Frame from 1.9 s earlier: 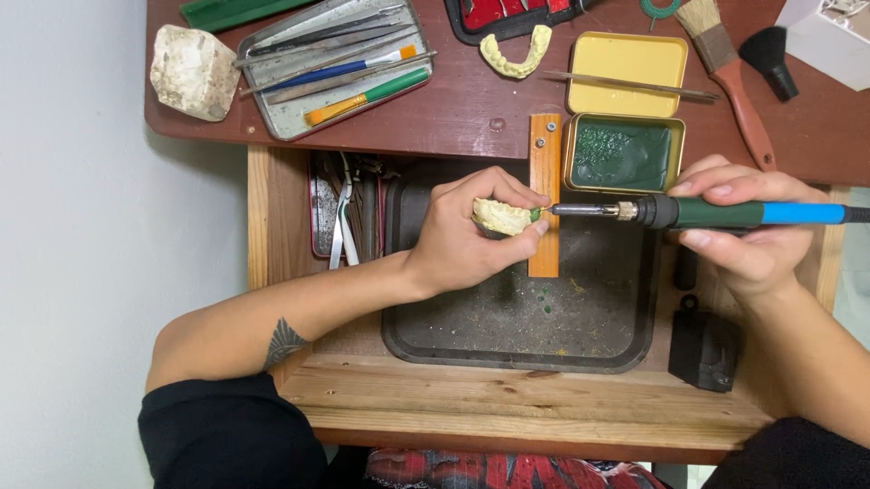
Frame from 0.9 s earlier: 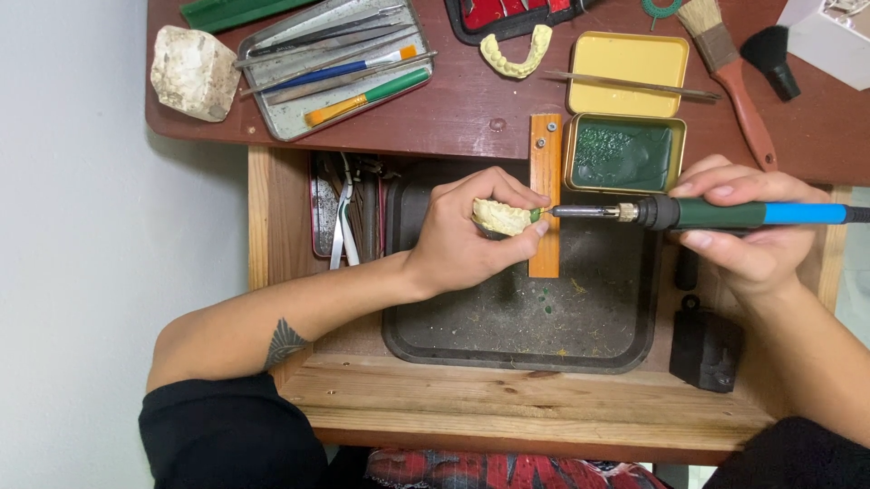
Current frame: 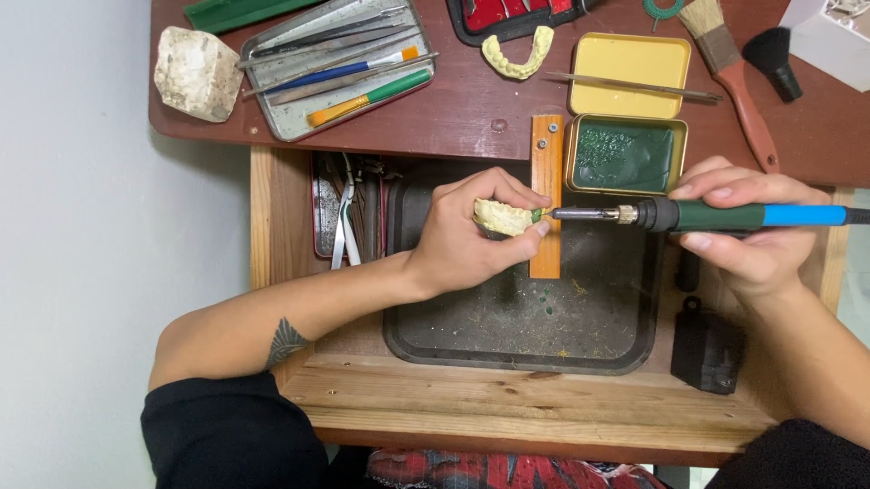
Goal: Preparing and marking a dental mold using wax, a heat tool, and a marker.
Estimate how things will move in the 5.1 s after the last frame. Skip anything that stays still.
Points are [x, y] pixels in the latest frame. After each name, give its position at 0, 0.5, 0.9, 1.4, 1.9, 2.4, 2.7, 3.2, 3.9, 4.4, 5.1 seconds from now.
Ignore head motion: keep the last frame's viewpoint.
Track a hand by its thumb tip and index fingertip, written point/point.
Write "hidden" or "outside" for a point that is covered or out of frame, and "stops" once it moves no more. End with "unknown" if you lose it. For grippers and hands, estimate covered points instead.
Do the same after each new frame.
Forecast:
pale yellow dental mold with green wax tooth: [506, 216] [494, 241] [480, 292] [484, 290] [495, 253] [512, 222] [510, 220] [507, 221] stops
green and blue soldering iron: [715, 216] [740, 184] [738, 168] [740, 168] [743, 162] [731, 162] [731, 160] [731, 160] [708, 216] stops
left hand: [548, 227]/[528, 216] [539, 266]/[524, 238] [535, 319]/[520, 283] [544, 303]/[520, 276] [547, 253]/[528, 232] [555, 226]/[540, 210] [553, 225]/[538, 209] [550, 225]/[535, 209] [548, 234]/[531, 217] stops
right hand: [686, 241]/[714, 202] [739, 209]/[763, 169] [739, 192]/[763, 153] [745, 191]/[767, 152] [753, 179]/[780, 148] [723, 167]/[757, 148] [724, 165]/[759, 150] [730, 164]/[760, 148] [694, 244]/[722, 200] stops

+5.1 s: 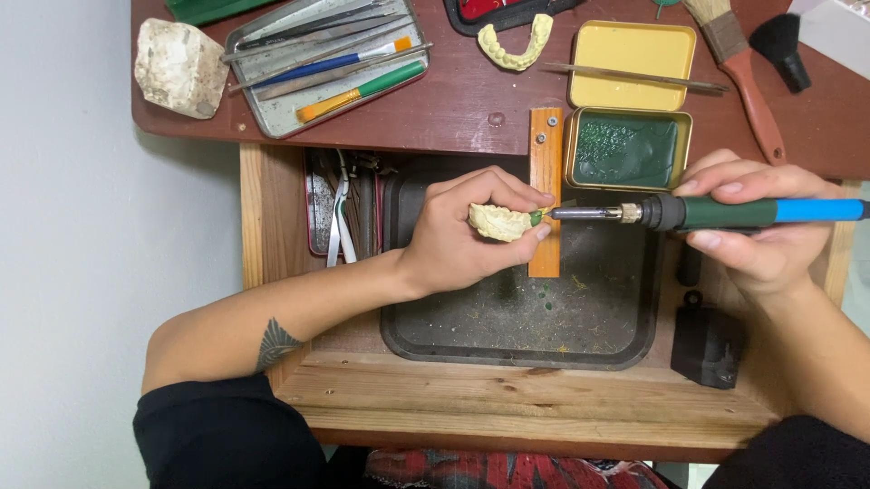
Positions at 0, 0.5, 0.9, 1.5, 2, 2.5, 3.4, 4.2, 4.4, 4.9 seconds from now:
pale yellow dental mold with green wax tooth: [502, 221] [503, 221] [502, 221] [502, 221] [503, 222] [503, 225] [504, 224] [505, 223] [504, 224] [503, 259]
green and blue soldering iron: [710, 212] [709, 210] [710, 210] [711, 210] [714, 210] [712, 213] [708, 213] [706, 214] [707, 214] [757, 183]
left hand: [546, 232]/[531, 213] [547, 231]/[530, 214] [546, 230]/[530, 215] [548, 230]/[530, 215] [547, 231]/[531, 214] [547, 234]/[531, 216] [549, 233]/[532, 215] [549, 233]/[531, 216] [549, 234]/[531, 217] [557, 258]/[533, 233]
right hand: [695, 239]/[722, 197] [693, 237]/[724, 196] [695, 238]/[725, 195] [695, 237]/[724, 196] [699, 238]/[729, 196] [697, 242]/[726, 200] [690, 244]/[721, 202] [689, 242]/[719, 202] [692, 242]/[722, 201] [765, 209]/[792, 165]

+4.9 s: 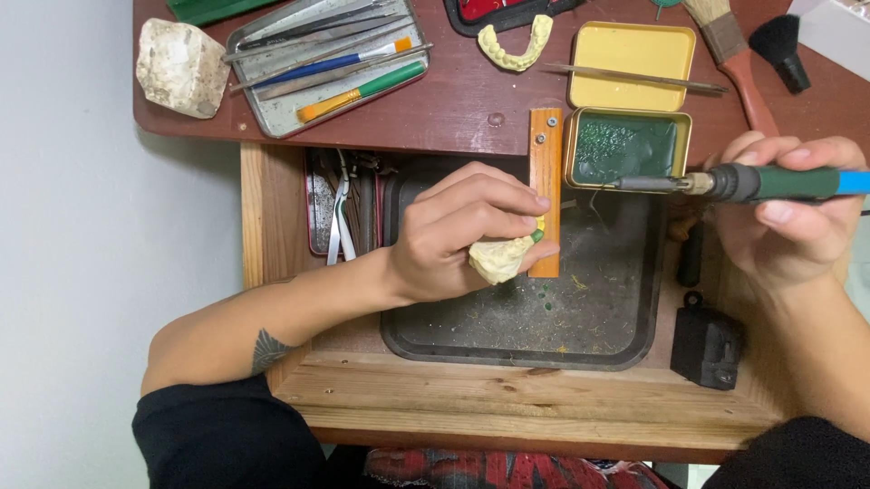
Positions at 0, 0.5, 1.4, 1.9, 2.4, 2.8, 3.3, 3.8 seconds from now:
pale yellow dental mold with green wax tooth: [502, 258] [494, 280] [501, 237] [501, 237] [502, 237] [502, 237] [501, 240] [497, 269]
green and blue soldering iron: [756, 183] [754, 178] [712, 220] [706, 221] [707, 221] [708, 220] [732, 208] [756, 183]
left hand: [556, 258]/[531, 232] [551, 286]/[525, 246] [550, 243]/[531, 225] [550, 245]/[532, 226] [550, 244]/[531, 226] [550, 244]/[531, 226] [549, 244]/[530, 226] [540, 271]/[527, 252]
right hand: [764, 209]/[790, 165] [765, 205]/[792, 161] [695, 249]/[726, 207] [691, 249]/[720, 207] [693, 249]/[720, 208] [694, 248]/[721, 207] [726, 237]/[750, 191] [765, 212]/[793, 166]

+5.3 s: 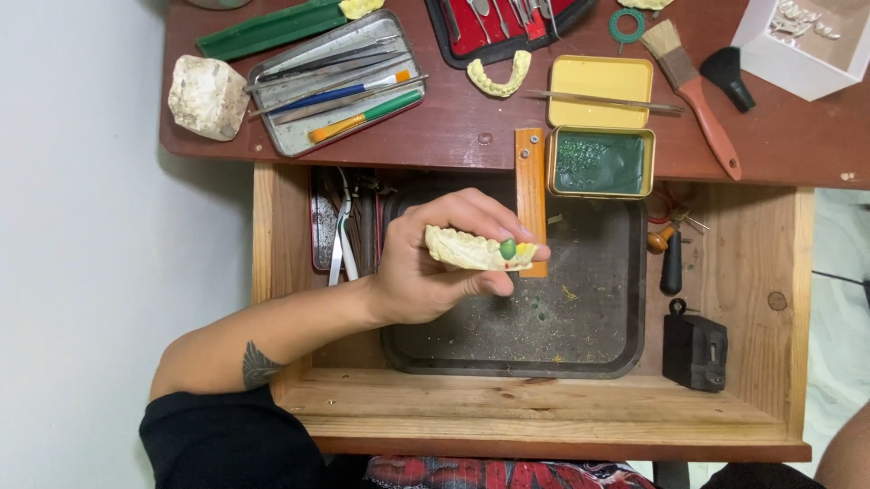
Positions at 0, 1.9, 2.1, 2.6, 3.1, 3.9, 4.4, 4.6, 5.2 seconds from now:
pale yellow dental mold with green wax tooth: [476, 251] [495, 230] [495, 226] [487, 231] [500, 241] [505, 211] [520, 202] [515, 201] [525, 214]
thin metal needle file: [602, 102] [602, 102] [602, 102] [590, 91] [598, 222] [613, 225] [609, 225] [610, 225] [593, 235]
left hand: [503, 291]/[501, 242] [522, 254]/[514, 222] [525, 248]/[518, 213] [517, 249]/[506, 228] [525, 260]/[511, 234] [517, 233]/[505, 175] [505, 210]/[523, 160] [509, 236]/[514, 163] [525, 251]/[540, 184]

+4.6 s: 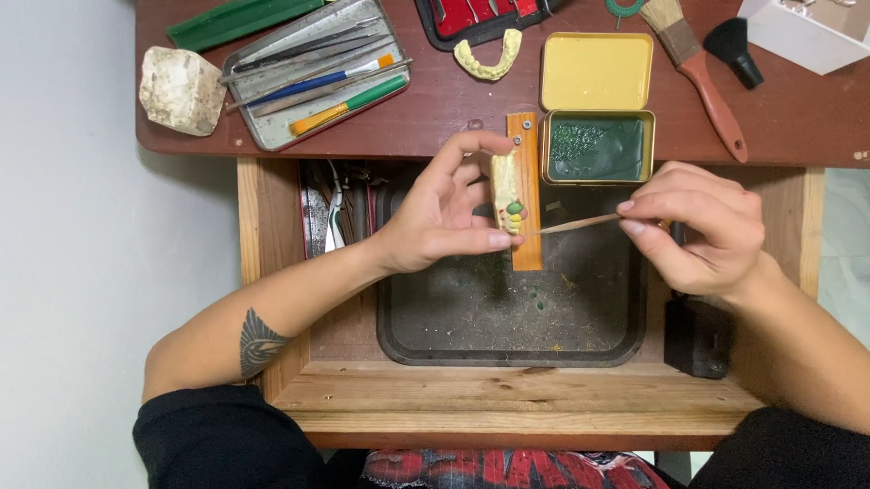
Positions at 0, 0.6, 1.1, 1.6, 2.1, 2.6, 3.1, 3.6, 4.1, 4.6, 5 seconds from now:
pale yellow dental mold with green wax tooth: [508, 194] [519, 208] [520, 206] [521, 207] [524, 208] [522, 210] [515, 207] [515, 213] [508, 216] stops
thin metal needle file: [609, 217] [590, 227] [577, 231] [569, 230] [574, 230] [572, 234] [567, 231] [573, 232] [568, 235] stops
left hand: [502, 232]/[507, 153] [520, 246]/[534, 176] [517, 245]/[532, 177] [515, 242]/[534, 179] [521, 242]/[534, 182] [521, 241]/[531, 183] [520, 246]/[523, 185] [521, 249]/[523, 191] [515, 248]/[511, 194] [513, 248]/[505, 196] [512, 247]/[501, 196]
right hand: [624, 215]/[628, 210] [619, 223]/[615, 221] [613, 229]/[607, 225] [605, 226]/[599, 223] [608, 227]/[605, 223] [609, 229]/[602, 226] [606, 225]/[599, 224] [605, 229]/[602, 225] [596, 227]/[595, 226] stops

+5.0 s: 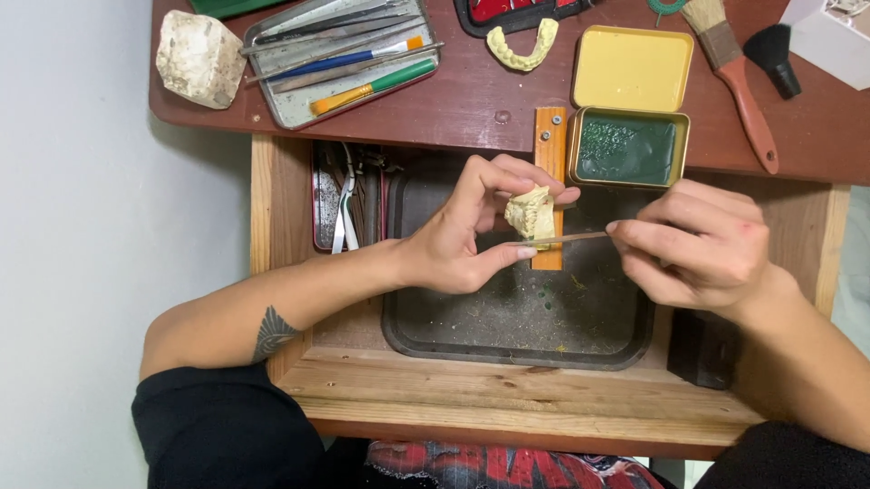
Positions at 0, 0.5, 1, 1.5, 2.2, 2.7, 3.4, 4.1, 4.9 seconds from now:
thin metal needle file: [590, 235] [602, 236] [611, 240] [640, 237] [612, 233] [603, 238] [606, 241] [608, 235] [602, 238]
left hand: [534, 245]/[530, 192] [537, 246]/[530, 192] [540, 252]/[537, 196] [543, 250]/[543, 178] [545, 251]/[551, 184] [540, 253]/[562, 186] [538, 250]/[560, 181] stops
right hand: [618, 228]/[616, 230] [623, 231]/[624, 233] [632, 238]/[631, 233] [682, 221]/[673, 230] [641, 229]/[643, 226] [631, 235]/[635, 234] [633, 225]/[637, 234] [629, 232]/[633, 232] [625, 225]/[634, 235]

